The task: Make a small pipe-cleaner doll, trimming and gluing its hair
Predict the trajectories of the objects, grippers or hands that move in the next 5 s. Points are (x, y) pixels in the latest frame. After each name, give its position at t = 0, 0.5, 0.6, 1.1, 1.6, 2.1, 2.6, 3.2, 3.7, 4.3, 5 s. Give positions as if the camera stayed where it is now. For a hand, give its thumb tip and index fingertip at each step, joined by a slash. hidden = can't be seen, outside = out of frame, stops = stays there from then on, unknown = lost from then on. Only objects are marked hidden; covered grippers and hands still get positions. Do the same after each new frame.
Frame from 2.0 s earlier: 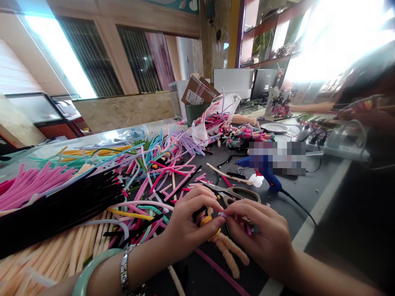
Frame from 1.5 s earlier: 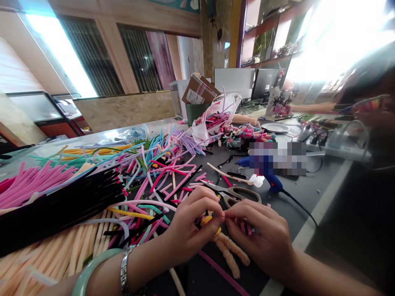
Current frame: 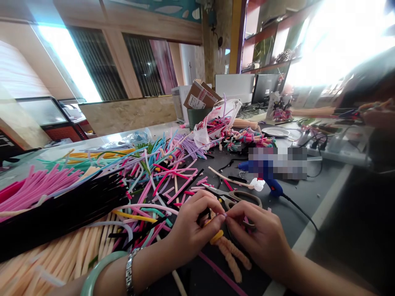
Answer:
small lilac pipe-cleaner piece: (225, 215) (223, 207) (224, 208) (223, 210) (221, 206) (215, 204) (201, 196) (200, 193) (194, 191) hidden hidden
scissors with grey-beige handles: (228, 195) (228, 195) (228, 195) (228, 195) (227, 196) (227, 197) (227, 200) (223, 203) stops
left hand: (221, 217)/(223, 217) (220, 209)/(220, 213) (220, 209)/(219, 215) (225, 214)/(221, 216) (219, 207)/(218, 215) (211, 202)/(213, 213) (197, 195)/(203, 201) (196, 192)/(201, 200) (195, 189)/(200, 193) (198, 189)/(200, 194) (200, 190)/(201, 196)
right hand: (229, 216)/(228, 224) (226, 212)/(225, 215) (227, 212)/(224, 214) (228, 212)/(226, 221) (234, 205)/(237, 204) (243, 209)/(248, 213) (236, 217)/(232, 213) (260, 288)/(227, 199) (260, 286)/(229, 202) (255, 278)/(228, 203) (236, 258)/(238, 221)

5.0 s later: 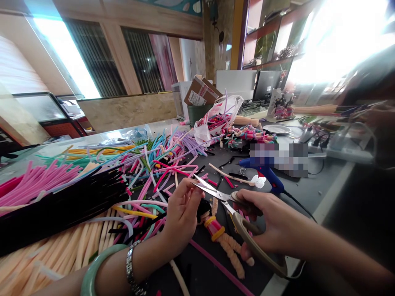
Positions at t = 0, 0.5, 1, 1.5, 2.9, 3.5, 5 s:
right hand: (237, 254)/(240, 218) (233, 247)/(245, 217) (234, 244)/(247, 218) (235, 240)/(245, 216) (241, 230)/(242, 210) (237, 225)/(240, 208) (237, 218)/(237, 206)

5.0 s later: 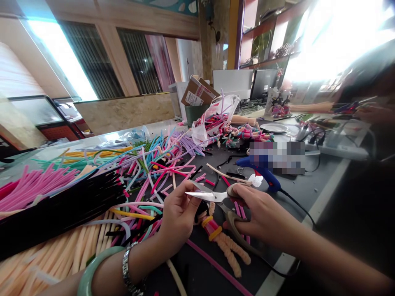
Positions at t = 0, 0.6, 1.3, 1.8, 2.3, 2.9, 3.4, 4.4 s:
scissors with grey-beige handles: (218, 197) (218, 197) (218, 197) (218, 199) (218, 198) (225, 189) (222, 191) (219, 198)
left hand: (204, 190)/(199, 200) (203, 190)/(199, 199) (204, 190)/(200, 198) (209, 193)/(203, 201) (208, 192)/(203, 200) (211, 193)/(209, 197) (208, 193)/(203, 195) (211, 196)/(205, 199)
right hand: (234, 217)/(233, 206) (235, 218)/(231, 205) (231, 220)/(232, 207) (231, 222)/(232, 205) (234, 219)/(232, 206) (227, 211)/(236, 203) (225, 218)/(234, 202) (232, 219)/(233, 203)

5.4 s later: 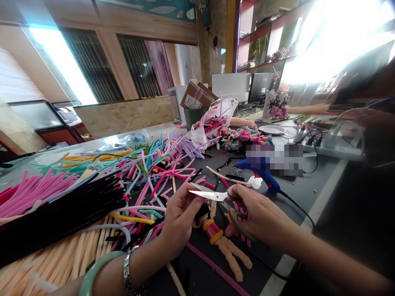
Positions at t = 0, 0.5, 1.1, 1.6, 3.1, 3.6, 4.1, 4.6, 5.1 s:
right hand: (227, 225)/(233, 204) (224, 233)/(231, 205) (220, 236)/(227, 209) (216, 237)/(226, 210) (217, 239)/(227, 210) (216, 239)/(228, 212) (221, 229)/(226, 210) (225, 227)/(228, 208) (224, 229)/(229, 207)

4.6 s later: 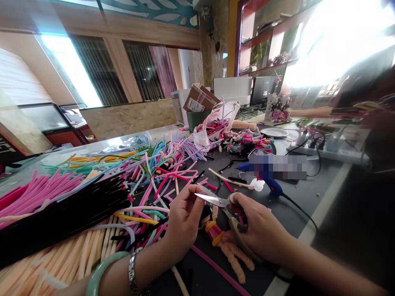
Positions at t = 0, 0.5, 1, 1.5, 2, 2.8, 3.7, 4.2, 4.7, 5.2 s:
scissors with grey-beige handles: (222, 203) (222, 203) (222, 204) (224, 205) (224, 205) (233, 196) (226, 200) (228, 199) (222, 201) (223, 203)
left hand: (205, 193)/(203, 197) (209, 197)/(206, 202) (210, 198)/(207, 204) (209, 197)/(207, 202) (206, 197)/(207, 201) (207, 194)/(207, 197) (212, 203)/(211, 200) (212, 200)/(210, 199) (204, 195)/(206, 196) (208, 197)/(206, 198)
right hand: (228, 228)/(231, 209) (227, 231)/(232, 209) (228, 231)/(231, 210) (228, 228)/(233, 214) (230, 228)/(239, 221) (227, 221)/(241, 212) (228, 223)/(234, 210) (228, 222)/(234, 208) (226, 227)/(230, 208) (224, 230)/(230, 210)

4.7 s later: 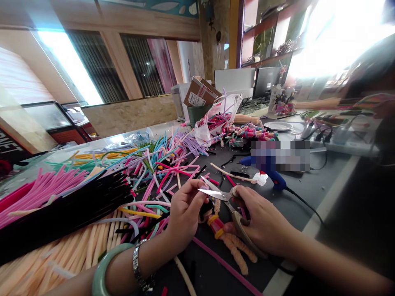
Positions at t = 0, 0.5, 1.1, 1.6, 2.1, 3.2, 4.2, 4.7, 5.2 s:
left hand: (206, 189)/(207, 191) (210, 191)/(207, 193) (210, 192)/(205, 193) (210, 193)/(206, 196) (213, 195)/(209, 200) (213, 194)/(209, 199) (215, 192)/(211, 189) (213, 192)/(209, 188) (211, 192)/(209, 190)
right hand: (229, 221)/(233, 202) (226, 224)/(233, 204) (228, 222)/(235, 206) (231, 221)/(237, 208) (228, 225)/(236, 208) (232, 219)/(242, 213) (230, 215)/(237, 202) stops

